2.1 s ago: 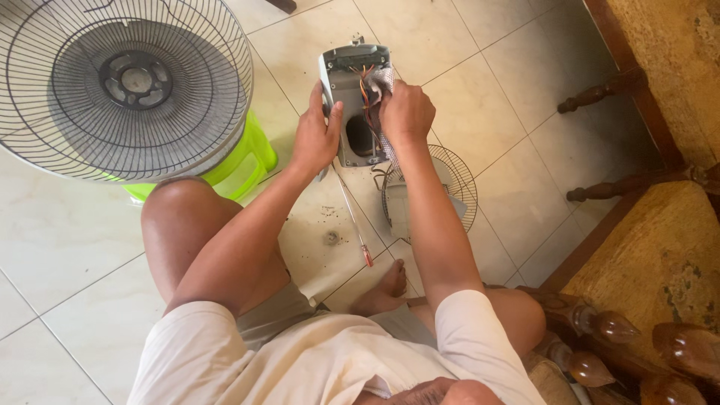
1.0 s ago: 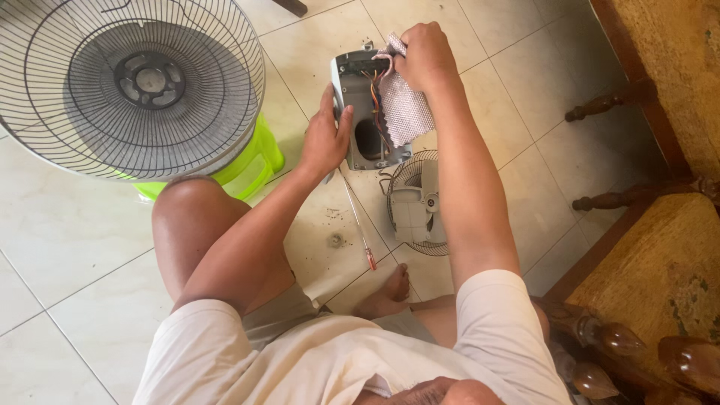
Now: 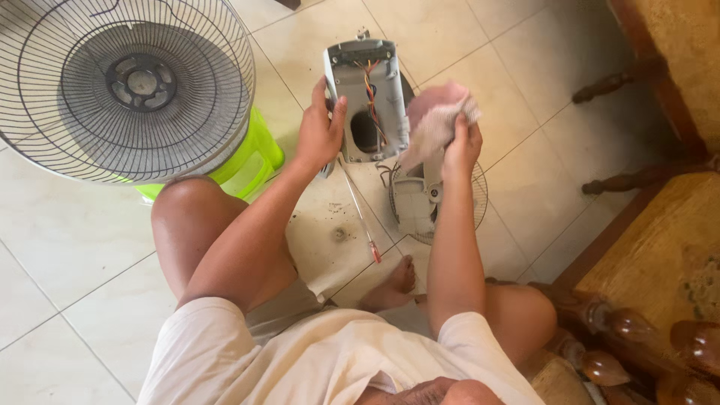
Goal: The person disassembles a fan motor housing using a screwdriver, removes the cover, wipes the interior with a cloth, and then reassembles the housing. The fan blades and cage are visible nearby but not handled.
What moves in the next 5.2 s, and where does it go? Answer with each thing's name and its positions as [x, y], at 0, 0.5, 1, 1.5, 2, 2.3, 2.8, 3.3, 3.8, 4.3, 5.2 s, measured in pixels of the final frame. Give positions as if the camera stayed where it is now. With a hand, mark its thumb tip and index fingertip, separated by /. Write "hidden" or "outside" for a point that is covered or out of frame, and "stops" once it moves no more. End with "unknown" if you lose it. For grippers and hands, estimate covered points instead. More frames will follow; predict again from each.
grey fan housing with wires: [367, 99] [368, 98] [368, 102] [363, 101] [358, 95] [352, 100] [339, 102] [338, 104] [339, 99] [343, 101] [349, 88]
pinkish cleaning cloth: [435, 121] [408, 208] [373, 236] stops
grey plastic housing cover: [412, 205] [412, 205] [412, 205] [412, 205] [412, 205] [412, 205] [412, 205] [412, 205] [415, 197] [424, 178] [464, 113]
left hand: [343, 100]/[325, 77] [339, 92]/[334, 93] [339, 87]/[334, 97] [335, 86]/[332, 97] [328, 90]/[326, 81] [317, 86]/[315, 79] [305, 78]/[308, 76] [305, 76]/[305, 70] [307, 80]/[304, 74] [311, 77]/[311, 74] [319, 86]/[316, 83]
right hand: [463, 118]/[460, 110] [417, 198]/[422, 200] [420, 165]/[413, 158] [405, 127]/[408, 134] [423, 134]/[419, 140] [445, 179]/[443, 185] [423, 211]/[438, 208] [416, 205]/[429, 199] [421, 216]/[439, 217] [435, 195]/[433, 198] [466, 160]/[471, 153]

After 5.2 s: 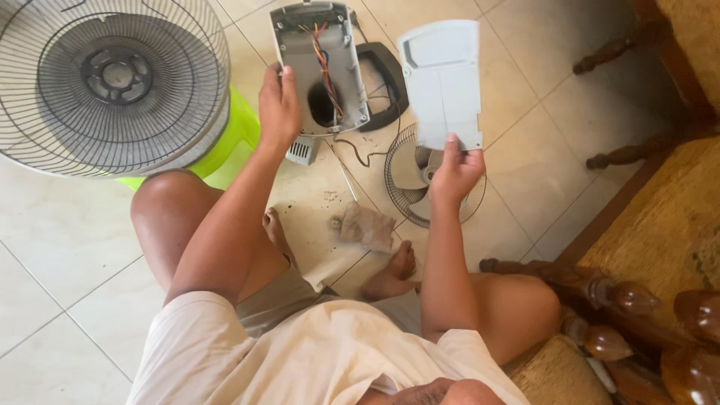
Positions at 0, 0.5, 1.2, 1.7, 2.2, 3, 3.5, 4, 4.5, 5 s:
grey fan housing with wires: [321, 68] [310, 74] [325, 68] [315, 78] [306, 82] [323, 73] [324, 78] [327, 71] stops
grey plastic housing cover: [443, 84] [357, 69] [340, 22] [311, 40] [307, 52] [320, 70] [322, 74] [327, 69] stops
left hand: [287, 68]/[286, 65] [289, 69]/[286, 66] [293, 67]/[290, 66] [294, 66]/[290, 66] [287, 63]/[289, 64] [285, 65]/[292, 66] [286, 65]/[293, 70] [297, 69]/[296, 68] [303, 75]/[297, 70] [305, 72]/[298, 68]
right hand: [451, 136]/[456, 128] [393, 118]/[389, 109] [371, 58]/[362, 48] [338, 73]/[323, 56] [326, 99]/[312, 77] [333, 121]/[320, 100] [320, 147]/[319, 109] [322, 142]/[327, 101] [365, 116]/[376, 94] [367, 115]/[371, 96]

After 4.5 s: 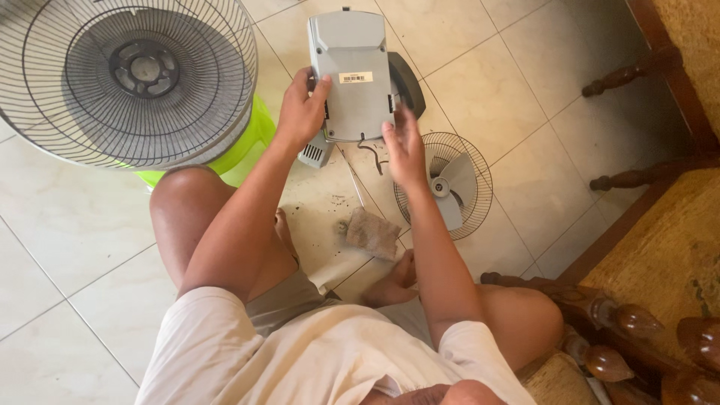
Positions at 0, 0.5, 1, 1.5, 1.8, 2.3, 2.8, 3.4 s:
grey fan housing with wires: [350, 77] [349, 75] [357, 91] [359, 92] [358, 91] [352, 83] [357, 82] [346, 84]
grey plastic housing cover: [353, 75] [351, 73] [358, 90] [360, 91] [358, 89] [352, 81] [357, 80] [347, 83]
left hand: [326, 79]/[318, 73] [329, 76]/[320, 71] [327, 77]/[322, 84] [330, 72]/[313, 51] [325, 74]/[320, 26] [330, 112]/[315, 100] [337, 131]/[321, 99] [341, 117]/[321, 111]
right hand: [384, 123]/[395, 102] [385, 122]/[389, 104] [393, 81]/[385, 75] [388, 71]/[399, 51] [379, 69]/[391, 24] [376, 62]/[389, 21] [380, 60]/[396, 30] [384, 131]/[377, 131]

